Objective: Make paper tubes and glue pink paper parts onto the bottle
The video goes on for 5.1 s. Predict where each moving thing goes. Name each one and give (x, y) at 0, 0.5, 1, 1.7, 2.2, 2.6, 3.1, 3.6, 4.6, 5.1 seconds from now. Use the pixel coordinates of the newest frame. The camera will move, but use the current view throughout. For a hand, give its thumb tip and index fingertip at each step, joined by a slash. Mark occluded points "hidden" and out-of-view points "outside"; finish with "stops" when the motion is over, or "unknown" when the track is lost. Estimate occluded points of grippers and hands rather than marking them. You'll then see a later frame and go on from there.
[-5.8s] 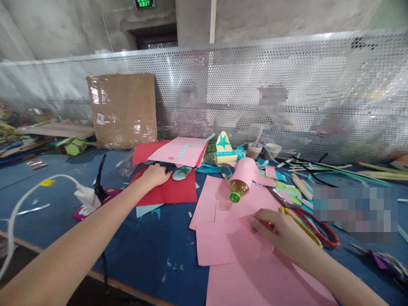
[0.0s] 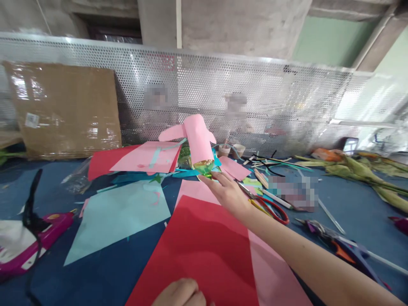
red paper sheet: hidden hidden (201, 251) (222, 229) (221, 224) stops
plastic bottle wrapped in pink paper: (200, 145) (187, 167) (190, 167) stops
right hand: (214, 186)/(197, 178) (198, 198)/(187, 193) (230, 284)/(225, 261) (269, 268)/(268, 267) (255, 242)/(271, 241) (254, 243)/(270, 253) (252, 242)/(268, 253) (252, 242)/(268, 253) (262, 243)/(265, 252) unknown

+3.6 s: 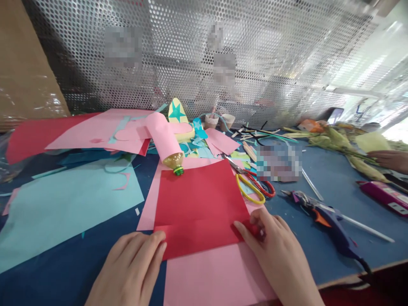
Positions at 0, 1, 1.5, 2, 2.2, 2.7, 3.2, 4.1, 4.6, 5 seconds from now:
right hand: (237, 223)/(252, 231) (248, 225)/(250, 232) unknown

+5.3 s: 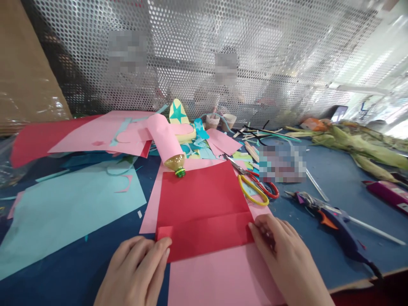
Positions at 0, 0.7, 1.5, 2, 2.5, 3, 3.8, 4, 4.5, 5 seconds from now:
left hand: (163, 260)/(170, 243) (163, 258)/(171, 247) (162, 260)/(169, 245) (160, 257)/(170, 245) (161, 258)/(168, 247) (149, 271)/(175, 245) (167, 294)/(197, 261) (171, 301)/(193, 261) (186, 302)/(197, 260) (182, 300)/(197, 259)
right hand: (254, 224)/(255, 232) (253, 226)/(257, 235) (253, 226)/(258, 236) (253, 227)/(257, 235) (253, 226)/(256, 235) (254, 228)/(246, 223) (254, 228)/(246, 224) (254, 228)/(247, 224) (261, 236)/(253, 224) (212, 281)/(204, 270)

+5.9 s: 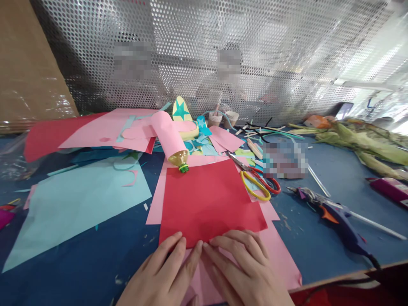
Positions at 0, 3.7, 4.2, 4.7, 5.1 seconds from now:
red paper sheet: (207, 203) (184, 140) (165, 135) (150, 132) (145, 131)
scissors with red and yellow handles: (255, 178) (255, 178) (253, 178) (259, 168) (261, 146)
right hand: (213, 260)/(206, 247) (233, 140)/(225, 143) (246, 171)/(251, 172) (248, 165)/(255, 170) (238, 155)/(235, 156)

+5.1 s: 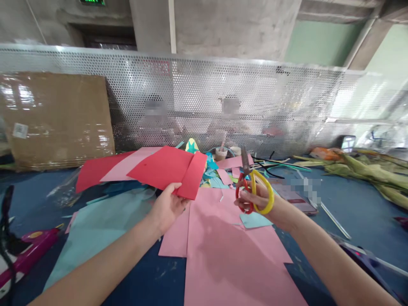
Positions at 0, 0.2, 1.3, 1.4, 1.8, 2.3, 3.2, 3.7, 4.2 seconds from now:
red paper sheet: (171, 171) (173, 171) (178, 174) (178, 174) (179, 175) (181, 170) (190, 185) stops
scissors with red and yellow handles: (252, 185) (240, 195) (278, 179) (277, 179) (277, 183) (271, 184) (278, 186) (277, 184) (276, 183)
left hand: (183, 185)/(183, 182) (185, 185)/(184, 179) (192, 190)/(190, 178) (192, 190)/(190, 178) (193, 189)/(192, 183) (188, 188)/(189, 182) (249, 218)/(242, 222) (234, 215)/(220, 228) (241, 164)/(238, 159)
right hand: (240, 190)/(239, 190) (241, 188)/(227, 200) (282, 158)/(263, 177) (277, 159)/(263, 178) (280, 156)/(261, 177) (270, 161)/(252, 182) (276, 159)/(253, 182) unknown

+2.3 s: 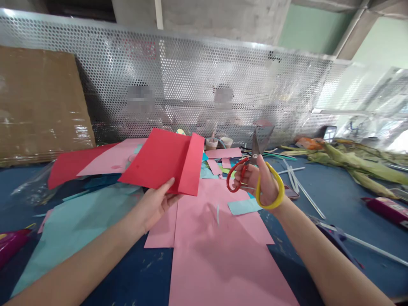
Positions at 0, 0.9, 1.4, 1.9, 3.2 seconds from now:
red paper sheet: (166, 162) (174, 177) (174, 177) (174, 177) (182, 194)
scissors with red and yellow handles: (256, 173) (262, 174) (262, 173) (261, 172) (241, 183)
left hand: (174, 180)/(176, 174) (235, 207)/(228, 212) (219, 206)/(205, 219) (229, 155)/(227, 150) (202, 163)/(202, 157)

